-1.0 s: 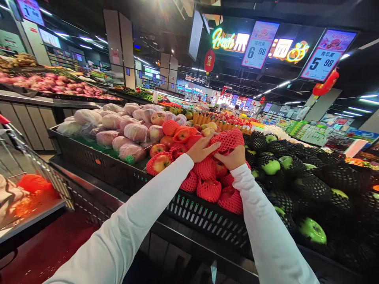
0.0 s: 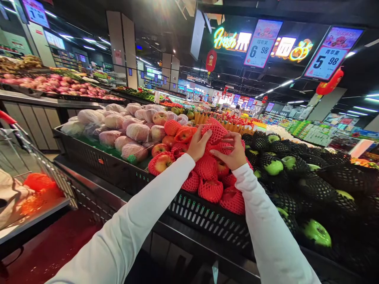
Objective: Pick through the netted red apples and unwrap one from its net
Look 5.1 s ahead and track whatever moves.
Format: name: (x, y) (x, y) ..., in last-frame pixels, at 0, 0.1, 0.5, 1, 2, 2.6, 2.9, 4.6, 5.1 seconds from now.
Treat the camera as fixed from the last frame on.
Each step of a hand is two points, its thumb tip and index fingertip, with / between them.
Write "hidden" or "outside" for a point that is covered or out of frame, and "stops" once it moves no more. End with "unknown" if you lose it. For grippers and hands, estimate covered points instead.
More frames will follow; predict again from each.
red apple: (214, 135) (216, 135) (220, 140) (225, 143) (226, 141) (234, 138) (224, 140) hidden hidden
red foam net: (216, 134) (217, 134) (220, 137) (224, 140) (226, 138) (233, 136) (228, 135) (234, 143) (234, 143)
left hand: (211, 128)/(211, 129) (213, 129)/(213, 129) (214, 131)/(216, 129) (218, 133)/(218, 133) (219, 132)/(219, 132) (223, 142)/(228, 132) (221, 151)/(226, 130) unknown
right hand: (210, 152)/(226, 137) (211, 150)/(230, 136) (207, 154)/(227, 129) (216, 150)/(229, 132) (214, 149)/(226, 136) (222, 140)/(233, 138) (216, 146)/(227, 134) (223, 140)/(226, 136) (223, 141)/(226, 139)

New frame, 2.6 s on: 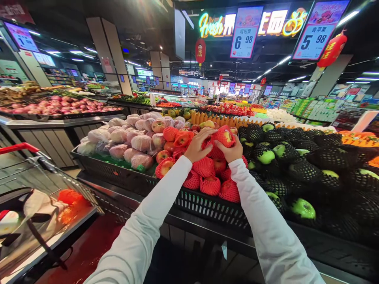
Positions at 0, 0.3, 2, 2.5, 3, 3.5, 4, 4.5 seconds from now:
red apple: (224, 138) (216, 141) hidden hidden hidden hidden hidden hidden
red foam net: (223, 137) (218, 136) (225, 142) (227, 142) (226, 141) (229, 144) stops
red foam net: hidden hidden hidden hidden hidden (187, 188) (202, 184) (229, 136)
right hand: (214, 141)/(225, 137) (209, 148)/(219, 134) (215, 141)/(219, 136) (216, 142)/(219, 139) (215, 141)/(217, 140) (222, 172)/(198, 161) (213, 173)/(212, 171) (246, 131)/(236, 126)

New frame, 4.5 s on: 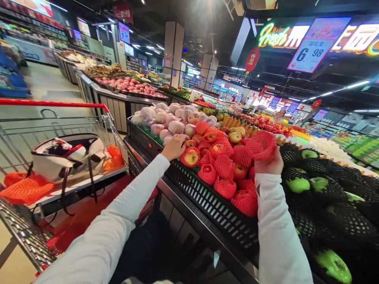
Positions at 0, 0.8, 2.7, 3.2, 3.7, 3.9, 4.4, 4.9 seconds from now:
red apple: (189, 144) (184, 136) outside (213, 270) (204, 259) (194, 267) outside outside
red foam net: (261, 147) (253, 151) outside outside (214, 273) (204, 279) outside outside
left hand: (184, 146)/(189, 141) (191, 144)/(183, 130) unknown
right hand: (282, 147)/(273, 139) (262, 144)/(259, 143) outside/(218, 270) (224, 273)/(217, 249) (191, 281)/(210, 236) outside/(202, 251) outside outside

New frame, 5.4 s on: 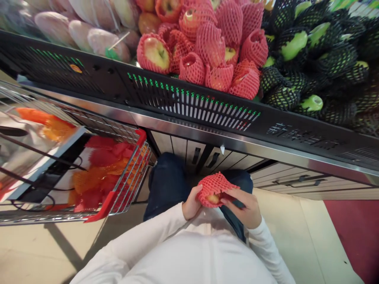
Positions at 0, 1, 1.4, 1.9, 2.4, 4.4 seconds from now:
red apple: (212, 193) (210, 197) (216, 196) (219, 187) (223, 185) hidden
red foam net: (216, 189) (211, 197) (216, 197) (218, 187) (222, 186) hidden
left hand: (203, 184)/(217, 185) (200, 181)/(215, 188) (208, 182)/(223, 190) (203, 178)/(223, 189) (209, 176)/(211, 180) (154, 24)/(141, 18)
right hand: (224, 200)/(222, 193) (230, 213)/(220, 183) (203, 211)/(220, 182) (217, 205)/(222, 180) (214, 194)/(228, 173) unknown

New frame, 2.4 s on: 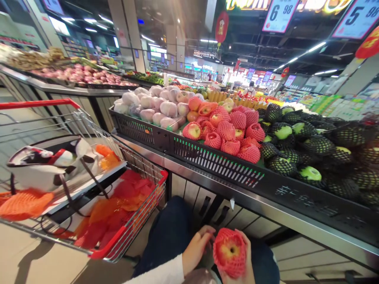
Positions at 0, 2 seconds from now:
left hand: (216, 231)/(217, 238) (195, 117)/(189, 113)

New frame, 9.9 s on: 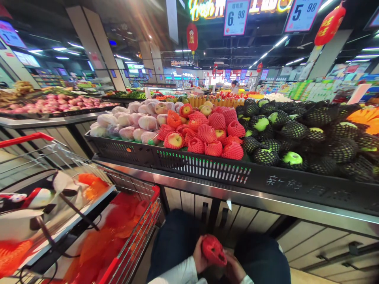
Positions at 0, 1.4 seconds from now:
right hand: (223, 253)/(219, 252) (231, 246)/(224, 245)

